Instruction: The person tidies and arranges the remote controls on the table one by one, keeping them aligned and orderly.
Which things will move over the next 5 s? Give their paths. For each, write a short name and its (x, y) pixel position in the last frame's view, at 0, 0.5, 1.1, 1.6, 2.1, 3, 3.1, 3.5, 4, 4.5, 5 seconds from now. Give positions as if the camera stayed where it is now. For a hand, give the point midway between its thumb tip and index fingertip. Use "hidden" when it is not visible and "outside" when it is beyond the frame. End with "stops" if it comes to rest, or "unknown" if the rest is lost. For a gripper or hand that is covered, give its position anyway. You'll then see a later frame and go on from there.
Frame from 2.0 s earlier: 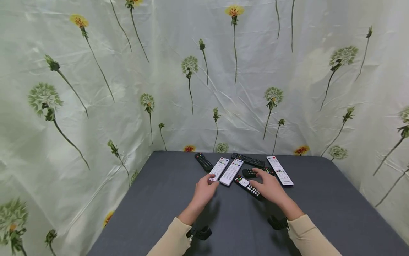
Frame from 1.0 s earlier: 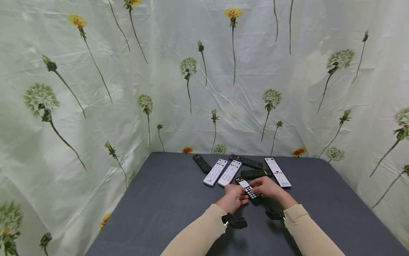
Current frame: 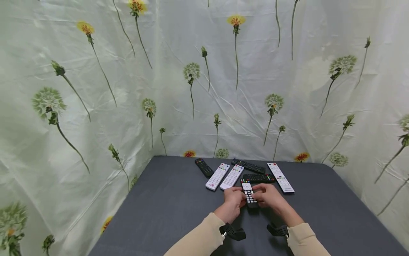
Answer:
black remote with white buttons: (249, 194) (240, 190) (221, 190) (196, 192) (176, 195) (166, 199) (166, 199) (167, 199) (167, 199) (166, 198) (166, 195)
left hand: (244, 194) (236, 192) (216, 193) (190, 194) (169, 192) (160, 196) (160, 196) (160, 196) (159, 197) (159, 196) (163, 182)
right hand: (251, 194) (243, 192) (224, 192) (200, 194) (181, 196) (171, 200) (171, 200) (171, 202) (171, 203) (171, 203) (181, 187)

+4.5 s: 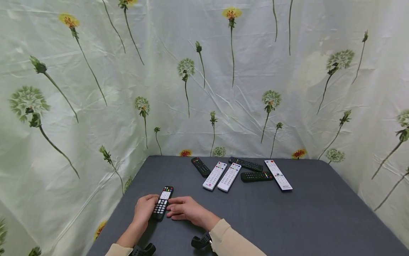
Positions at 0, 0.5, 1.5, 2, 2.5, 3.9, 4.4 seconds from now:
rounded black remote with dark buttons: (201, 167) (201, 167) (201, 167) (201, 168) (202, 170) (190, 171) (184, 180)
left hand: (154, 199) (158, 184) (187, 163) (193, 167) (196, 171) (183, 171) (176, 177)
right hand: (167, 206) (177, 189) (202, 156) (200, 167) (204, 170) (192, 169) (187, 177)

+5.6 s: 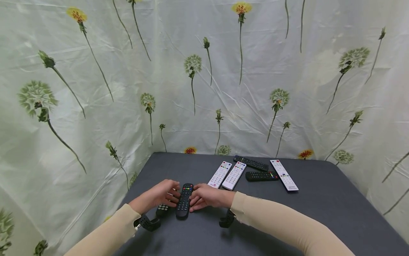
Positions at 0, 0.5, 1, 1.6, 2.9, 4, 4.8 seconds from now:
left hand: (177, 187) (175, 189) (175, 189) (179, 182) (208, 169) (214, 179) (211, 181)
right hand: (189, 195) (188, 196) (188, 198) (191, 191) (223, 170) (223, 177) (220, 180)

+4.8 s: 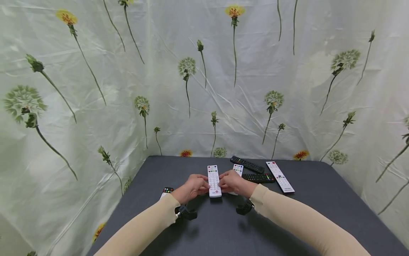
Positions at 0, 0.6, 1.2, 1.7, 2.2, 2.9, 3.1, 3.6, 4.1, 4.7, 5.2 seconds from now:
white remote with pink logo: (214, 181) (210, 180) (205, 191) (201, 200) (199, 206) (198, 208) (198, 209) (197, 208) (198, 209) (202, 216) (202, 216)
left hand: (207, 184) (202, 180) (198, 190) (194, 197) (191, 198) (190, 197) (189, 197) (190, 198) (190, 198) (196, 190) (207, 179)
right hand: (216, 183) (213, 182) (209, 192) (206, 200) (204, 204) (203, 208) (203, 208) (204, 210) (204, 210) (209, 198) (218, 184)

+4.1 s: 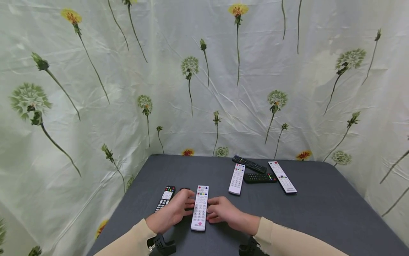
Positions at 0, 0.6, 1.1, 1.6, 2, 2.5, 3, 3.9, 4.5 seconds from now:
left hand: (192, 197) (198, 189) (209, 178) (221, 173) (224, 175) (227, 181) (230, 182) (229, 183) (225, 181)
right hand: (206, 209) (211, 197) (219, 183) (232, 171) (240, 174) (240, 179) (242, 181) (238, 182) (235, 180)

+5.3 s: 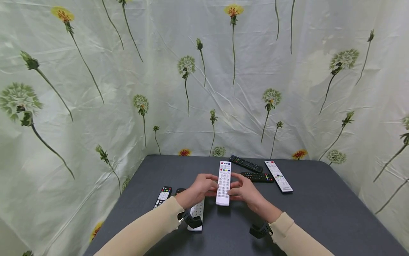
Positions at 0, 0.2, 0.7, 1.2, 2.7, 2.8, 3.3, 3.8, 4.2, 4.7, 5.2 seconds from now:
white remote with gray buttons: (224, 183) (222, 187) (219, 197) (218, 204) (216, 210) (216, 210) (217, 211) stops
left hand: (217, 184) (215, 187) (210, 191) (209, 194) (209, 197) (209, 197) (210, 199) (222, 188) (232, 176) (240, 170) (244, 169)
right hand: (227, 184) (225, 187) (224, 195) (222, 203) (222, 208) (222, 209) (222, 209) (232, 198) (244, 187) (255, 182) (261, 183)

